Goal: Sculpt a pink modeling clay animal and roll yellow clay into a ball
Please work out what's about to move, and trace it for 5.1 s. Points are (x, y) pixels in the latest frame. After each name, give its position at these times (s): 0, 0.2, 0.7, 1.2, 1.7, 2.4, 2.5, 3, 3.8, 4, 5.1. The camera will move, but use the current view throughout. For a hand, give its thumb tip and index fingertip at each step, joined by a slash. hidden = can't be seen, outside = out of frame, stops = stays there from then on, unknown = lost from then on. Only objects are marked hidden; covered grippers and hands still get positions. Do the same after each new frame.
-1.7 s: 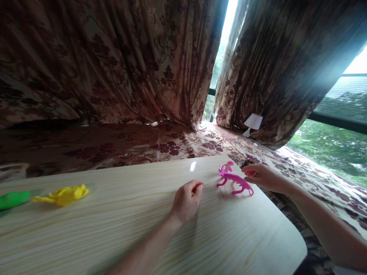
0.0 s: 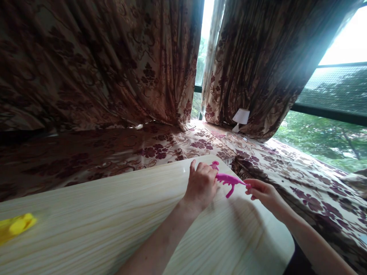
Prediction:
pink four-legged clay animal: (227, 180) (227, 180) (227, 180) (228, 181) (227, 178) (221, 184) (221, 184) (224, 187) (225, 188) (225, 188) (224, 180)
left hand: (216, 179)/(221, 176) (216, 179)/(221, 176) (217, 179)/(221, 176) (218, 180)/(221, 176) (209, 176)/(212, 168) (157, 211)/(166, 206) (157, 211)/(166, 207) stops
right hand: (247, 188)/(244, 182) (249, 190)/(246, 183) (251, 192)/(247, 188) (259, 188)/(254, 180) (235, 181)/(230, 175) (228, 185)/(225, 175) (229, 185)/(225, 176) (237, 184)/(233, 178) (236, 188)/(232, 183) (235, 190)/(230, 183) (226, 179)/(223, 175)

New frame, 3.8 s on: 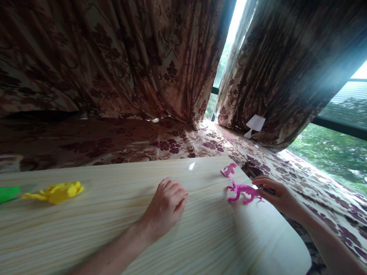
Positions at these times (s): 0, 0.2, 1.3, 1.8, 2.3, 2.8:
pink four-legged clay animal: (244, 189) (243, 190) (239, 182) stops
left hand: (184, 199)/(191, 198) (184, 199)/(191, 198) (185, 198)/(191, 198) (185, 199)/(190, 199) (185, 199)/(191, 198) outside
right hand: (257, 191)/(252, 185) (255, 192)/(250, 185) (245, 181)/(241, 177) (256, 178)/(251, 172) (276, 230)/(269, 222) (286, 237)/(278, 228)

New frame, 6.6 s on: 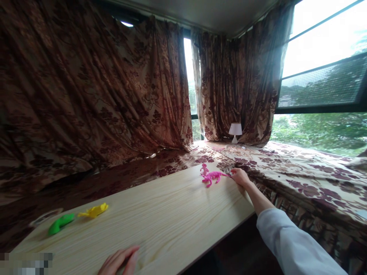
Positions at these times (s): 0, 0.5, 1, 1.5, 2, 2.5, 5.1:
pink four-legged clay animal: (214, 176) (213, 176) (213, 176) (213, 176) (213, 176) (206, 178) (209, 173)
right hand: (231, 173)/(232, 170) (228, 175)/(229, 173) (232, 173)/(233, 171) (222, 186)/(216, 184) (215, 196)/(216, 194) (202, 182)/(204, 176) (211, 172)/(211, 170)

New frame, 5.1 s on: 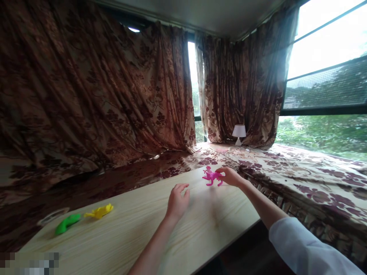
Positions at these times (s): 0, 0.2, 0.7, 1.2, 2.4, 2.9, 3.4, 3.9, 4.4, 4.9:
pink four-legged clay animal: (214, 176) (210, 177) (206, 179) (208, 179) (219, 180) (220, 180) (224, 179) stops
left hand: (188, 189)/(191, 185) (197, 189)/(199, 177) (198, 191)/(200, 183) (203, 190)/(201, 194) (187, 243)/(191, 242) (187, 245)/(191, 245) (205, 190)/(205, 188) (218, 182)/(215, 178) (215, 186)/(215, 178) (220, 188)/(218, 187)
right hand: (217, 175)/(216, 172) (214, 179)/(210, 177) (211, 180)/(207, 179) (212, 181)/(210, 180) (223, 180)/(223, 177) (223, 178)/(223, 176) (225, 177)/(225, 175) stops

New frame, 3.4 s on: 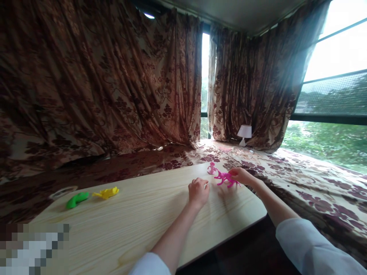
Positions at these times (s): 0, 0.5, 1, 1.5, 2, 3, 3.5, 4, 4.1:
yellow clay lump: (108, 193) (108, 193) (108, 193) (108, 193) (108, 193) (113, 197) (166, 213) (156, 224) (156, 224)
left hand: (209, 184)/(208, 182) (221, 178)/(218, 174) (219, 182)/(218, 174) (223, 184)/(221, 184) (187, 221)/(187, 216) (107, 186)/(105, 183) (155, 213)/(164, 210) (153, 217)/(155, 218) (155, 217)/(157, 215)

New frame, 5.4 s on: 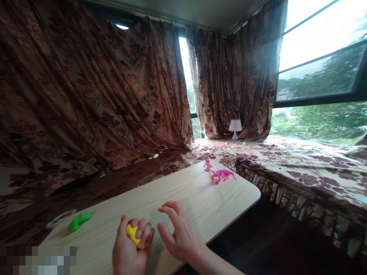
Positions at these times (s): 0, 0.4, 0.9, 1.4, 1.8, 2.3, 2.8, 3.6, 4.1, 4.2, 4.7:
pink four-legged clay animal: (224, 173) (224, 173) (224, 173) (223, 172) (222, 173) (217, 170) (209, 172) stops
yellow clay lump: (134, 233) (165, 210) (159, 229) (167, 231) (168, 232) stops
left hand: (133, 218)/(133, 230) (152, 212)/(164, 205) (152, 220)/(159, 214) (163, 217)/(166, 213) (164, 218)/(167, 213) (165, 218)/(167, 213) (162, 220)/(167, 215) stops
right hand: (162, 229)/(160, 211) (167, 217)/(164, 204) (227, 178)/(224, 176) (235, 174)/(236, 171) (233, 171)/(233, 168) (220, 170)/(219, 167) (212, 172)/(212, 169) (225, 179)/(226, 177) stops

